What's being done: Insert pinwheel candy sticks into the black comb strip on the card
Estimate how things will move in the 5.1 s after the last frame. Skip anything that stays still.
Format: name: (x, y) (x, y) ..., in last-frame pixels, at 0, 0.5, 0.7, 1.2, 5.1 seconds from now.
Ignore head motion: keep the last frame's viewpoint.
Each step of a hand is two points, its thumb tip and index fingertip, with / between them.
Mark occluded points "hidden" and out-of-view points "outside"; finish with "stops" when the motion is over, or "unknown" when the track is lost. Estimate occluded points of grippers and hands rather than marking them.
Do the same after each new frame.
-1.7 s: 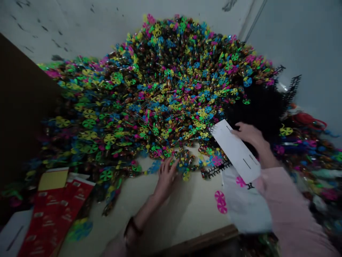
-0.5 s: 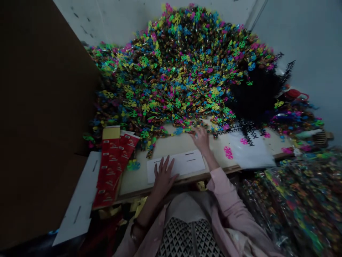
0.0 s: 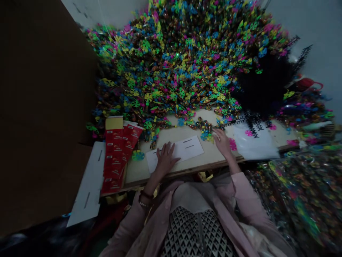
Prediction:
left hand: (179, 157)/(175, 144) (187, 150)/(185, 139) (186, 147)/(187, 138) (210, 130)/(211, 115) (133, 59)/(131, 60)
right hand: (214, 134)/(211, 129) (218, 117)/(220, 109) (233, 117)/(228, 113) (269, 101)/(263, 102) (182, 73)/(185, 65)

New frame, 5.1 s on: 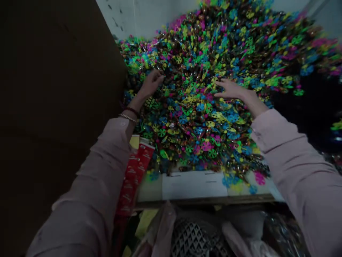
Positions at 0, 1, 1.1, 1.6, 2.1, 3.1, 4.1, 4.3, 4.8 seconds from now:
black comb strip: hidden (207, 150) (208, 153) (216, 189) (139, 131) (176, 184) (190, 183) stops
blue pinwheel candy stick: hidden hidden hidden hidden hidden hidden (220, 178) (222, 179) (224, 184)
left hand: (162, 77)/(159, 77) (201, 153)/(199, 155) (201, 156)/(199, 157) (211, 195)/(213, 193) (133, 134)/(147, 131) (172, 201)/(172, 201) (198, 184)/(201, 183) stops
right hand: (212, 93)/(214, 83) (220, 151)/(216, 146) (222, 153)/(217, 148) (234, 198)/(230, 188) (245, 187)/(248, 177) (190, 173)/(184, 174) (221, 182)/(219, 173) (228, 183)/(228, 173) (227, 190)/(228, 183)

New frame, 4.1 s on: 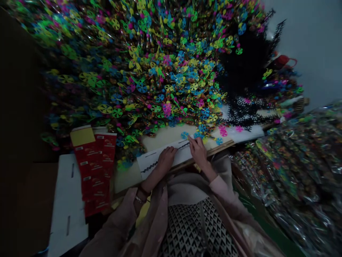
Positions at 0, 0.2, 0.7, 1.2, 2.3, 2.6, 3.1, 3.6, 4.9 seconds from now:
yellow pinwheel candy stick: hidden hidden hidden hidden hidden (209, 134) (210, 132) (182, 147) hidden
right hand: (191, 143)/(188, 136) (196, 141)/(195, 134) (194, 145)/(193, 139) (189, 152)/(187, 147) (186, 150)/(184, 146) (211, 138)/(205, 132) (216, 135)/(212, 130) (185, 152)/(180, 144) (180, 156)/(176, 149)

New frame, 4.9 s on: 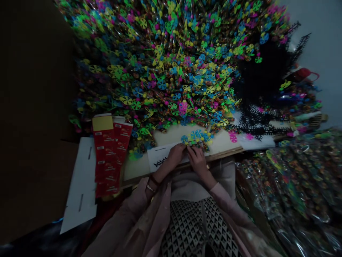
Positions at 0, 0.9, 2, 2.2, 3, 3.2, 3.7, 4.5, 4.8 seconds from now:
black comb strip: (180, 151) (181, 151) (183, 148) (188, 138) (187, 143) stops
pink pinwheel candy stick: hidden hidden (208, 144) (211, 133) (202, 159) (199, 169) (189, 140) stops
blue pinwheel candy stick: hidden hidden hidden hidden (217, 141) (217, 141) (217, 141) (220, 139) (227, 130)
left hand: (185, 150)/(187, 150) (183, 152)/(183, 153) (185, 151)/(188, 144) (188, 141)/(190, 135) (188, 145)/(187, 146) (188, 145)/(188, 146) (188, 145)/(191, 144) (183, 145)/(183, 147) (183, 145)/(183, 147)
right hand: (189, 154)/(186, 147) (187, 123)/(179, 120) (205, 142)/(207, 141) (208, 131)/(209, 130) unknown

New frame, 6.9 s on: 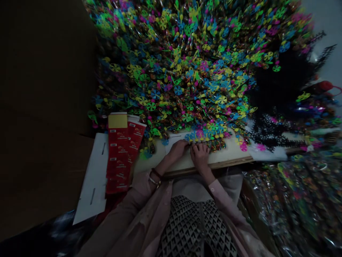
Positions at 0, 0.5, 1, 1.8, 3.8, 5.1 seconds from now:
pink pinwheel candy stick: hidden (184, 114) (192, 136) (189, 148) hidden hidden
right hand: (192, 148)/(192, 145) (191, 122)/(184, 117) (193, 136)/(193, 130) (201, 118)/(204, 105) (165, 137)/(165, 133) (222, 148)/(220, 144)

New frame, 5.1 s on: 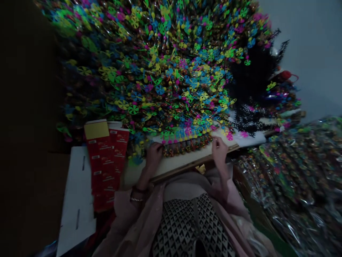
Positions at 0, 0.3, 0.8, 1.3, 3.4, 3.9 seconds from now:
white slotted card: (181, 138) (181, 138) (181, 138) (182, 140) (189, 137) (189, 137)
black comb strip: (187, 142) (187, 142) (198, 150) (233, 150) (184, 150) (184, 151)
pinwheel candy stick with amber tube: hidden hidden (201, 129) (201, 129) (217, 130) (215, 142)
left hand: (162, 148)/(166, 148) (160, 148)/(163, 147) (166, 150)/(169, 149) (174, 143)/(178, 138) (192, 151)/(189, 146) (200, 144)/(200, 145)
right hand: (211, 142)/(209, 138) (212, 137)/(208, 133) (229, 138)/(224, 139) (246, 149)/(234, 149) (222, 133)/(220, 131) (218, 139)/(215, 134)

